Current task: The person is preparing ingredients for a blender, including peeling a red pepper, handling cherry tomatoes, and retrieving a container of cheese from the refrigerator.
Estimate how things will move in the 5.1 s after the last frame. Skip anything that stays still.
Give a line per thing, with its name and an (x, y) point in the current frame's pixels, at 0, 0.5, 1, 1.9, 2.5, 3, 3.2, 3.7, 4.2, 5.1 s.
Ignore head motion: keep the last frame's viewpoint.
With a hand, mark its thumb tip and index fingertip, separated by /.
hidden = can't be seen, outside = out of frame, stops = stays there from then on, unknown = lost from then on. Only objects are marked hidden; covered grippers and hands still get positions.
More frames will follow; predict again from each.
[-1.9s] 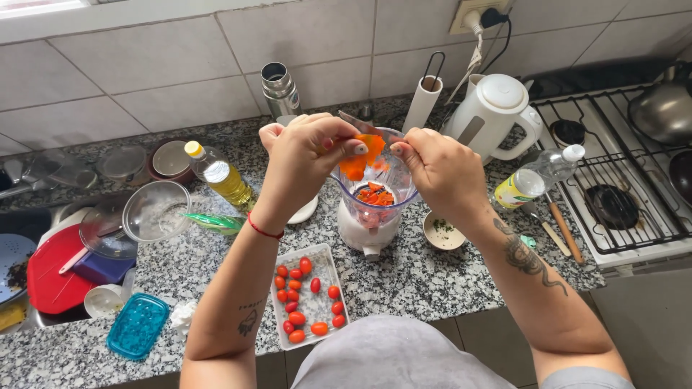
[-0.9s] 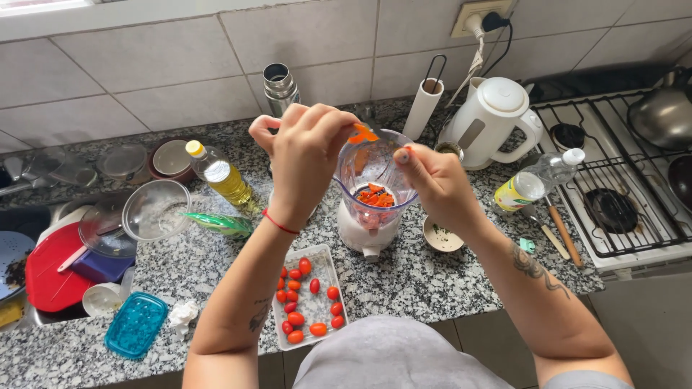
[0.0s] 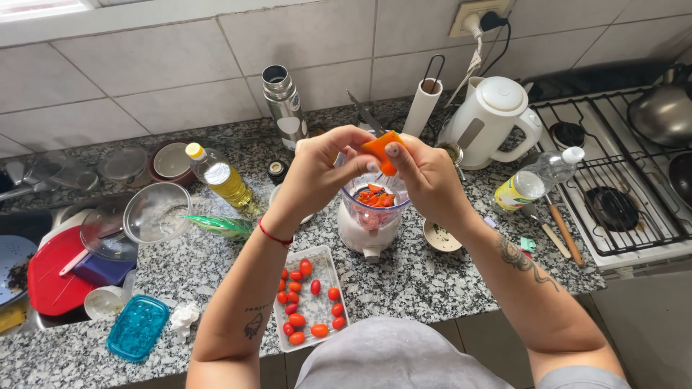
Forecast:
red pepper piece: (382, 150) (367, 145) (355, 143) (373, 145) (383, 150) (384, 148) (386, 147) (369, 150) (385, 142) hidden
wooden-handled kitchen knife: (371, 121) (372, 131) (389, 133) (370, 127) (370, 128) (370, 128) (371, 126) (378, 130) (367, 132) hidden
left hand: (383, 162)/(380, 148) (363, 135)/(363, 135) (356, 150)/(343, 127) (359, 136)/(362, 139) (374, 159)/(378, 147) (361, 142)/(373, 143) (369, 143)/(373, 143) (365, 147)/(364, 145) (374, 147)/(376, 146) (338, 187)/(340, 170)
right hand: (386, 141)/(386, 167) (395, 146)/(403, 183) (394, 146)/(419, 157) (390, 142)/(400, 185) (384, 142)/(392, 169) (386, 143)/(400, 189) (391, 141)/(403, 188) (369, 174)/(408, 162) (384, 150)/(390, 177) (420, 150)/(416, 140)

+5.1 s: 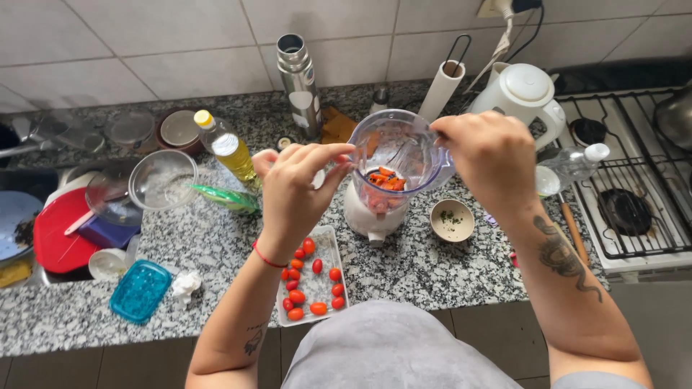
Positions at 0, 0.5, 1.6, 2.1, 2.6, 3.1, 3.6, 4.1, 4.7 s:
wooden-handled kitchen knife: hidden hidden (224, 282) (201, 269) (383, 322) (459, 288) (415, 233) (369, 219) (298, 237)
dark red cherry tomato: (317, 266) (317, 266) (317, 266) (317, 266) (317, 266) (318, 262) (398, 247) (371, 226) (294, 246)
left hand: (352, 167)/(357, 150) (253, 264)/(251, 258) (178, 350)/(176, 341) (129, 374)/(133, 363) (270, 275)/(274, 267) (322, 272)/(318, 262) (404, 263)/(395, 229) (372, 232)/(375, 209) (298, 247)/(300, 227)
right hand: (439, 136)/(436, 125) (443, 181)/(446, 173) (255, 295)/(236, 293) (217, 295)/(217, 279) (375, 345)/(368, 344) (456, 314)/(451, 305) (413, 259)/(424, 252) (375, 237)/(391, 224) (303, 251)/(327, 244)

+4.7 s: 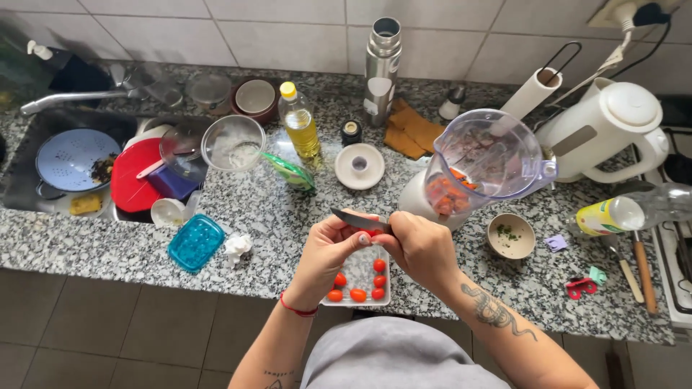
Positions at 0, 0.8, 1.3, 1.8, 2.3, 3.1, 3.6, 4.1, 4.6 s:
wooden-handled kitchen knife: (372, 225) (368, 236) (366, 224) (372, 232) (383, 234) (412, 229) (428, 250) (437, 255) (459, 272)
dark red cherry tomato: (368, 232) (319, 228) (336, 233) (361, 241) (375, 244) (398, 238) (360, 251) stops
left hand: (374, 234)/(375, 215) (322, 237)/(320, 218) (331, 237)/(334, 218) (353, 239)/(361, 228) (371, 247)/(374, 231) (403, 245)/(403, 225) (360, 260)/(360, 246) (333, 243)/(331, 241) (360, 261)/(359, 234)
right hand: (377, 239)/(397, 237) (371, 252)/(375, 247) (379, 232)/(371, 238) (374, 243)/(376, 244) (381, 246)/(390, 248) (407, 245)/(415, 243) (444, 267)/(435, 252) (457, 274)/(446, 259) (409, 270)/(408, 247)

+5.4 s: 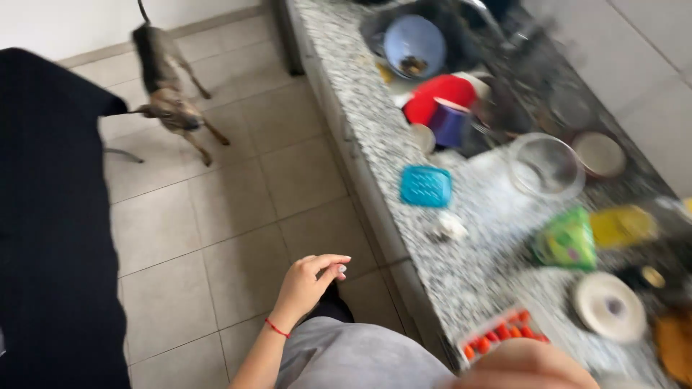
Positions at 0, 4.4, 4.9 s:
left hand: (334, 266)/(349, 263) outside outside

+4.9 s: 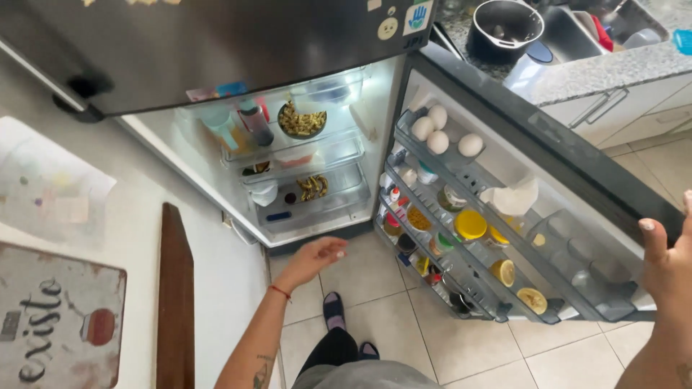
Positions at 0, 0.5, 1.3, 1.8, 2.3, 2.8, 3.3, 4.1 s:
refrigerator door: hidden (530, 226) (497, 224) (463, 195) (342, 190) (342, 190) hidden hidden
clear plastic container of cheese: hidden hidden (305, 102) (339, 287) outside (612, 264) outside outside
clear plastic wrap with label: hidden hidden hidden (331, 302) outside (604, 275) outside outside
left hand: (342, 253)/(346, 245) (337, 65)/(338, 61) (291, 101)/(297, 94) (302, 328)/(325, 278) outside (585, 231)/(610, 248) outside outside

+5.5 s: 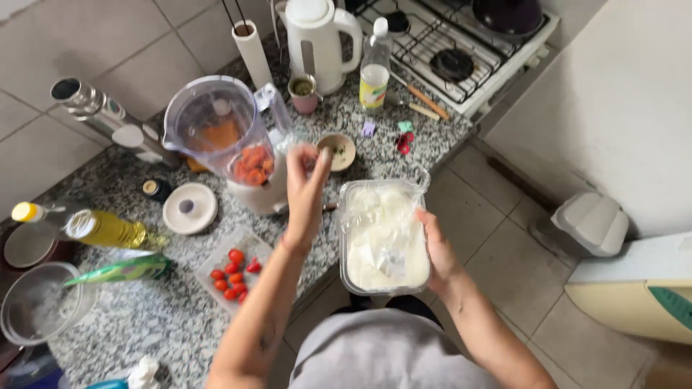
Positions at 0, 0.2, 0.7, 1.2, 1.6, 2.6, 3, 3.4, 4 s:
clear plastic container of cheese: (384, 237) (368, 209) (327, 210) (323, 268) (313, 346) (182, 345) (171, 346) (171, 346) hidden
clear plastic wrap with label: (387, 240) (372, 219) (341, 214) (330, 247) (293, 283) (161, 312) (155, 313) (155, 313) hidden
left hand: (332, 154)/(327, 157) (306, 186)/(364, 180) (268, 221)/(309, 182) (266, 300)/(284, 239) (242, 387)/(228, 319) (134, 363)/(164, 337) (81, 370)/(78, 349) (195, 305)/(201, 294) (381, 276)/(386, 276)
right hand: (405, 200)/(382, 210) (389, 172)/(373, 182) (366, 225)/(368, 219) (359, 224)/(360, 219) (271, 256)/(267, 254) (177, 318)/(199, 326) (232, 315)/(235, 305) (332, 269)/(328, 273) (478, 333)/(469, 327)

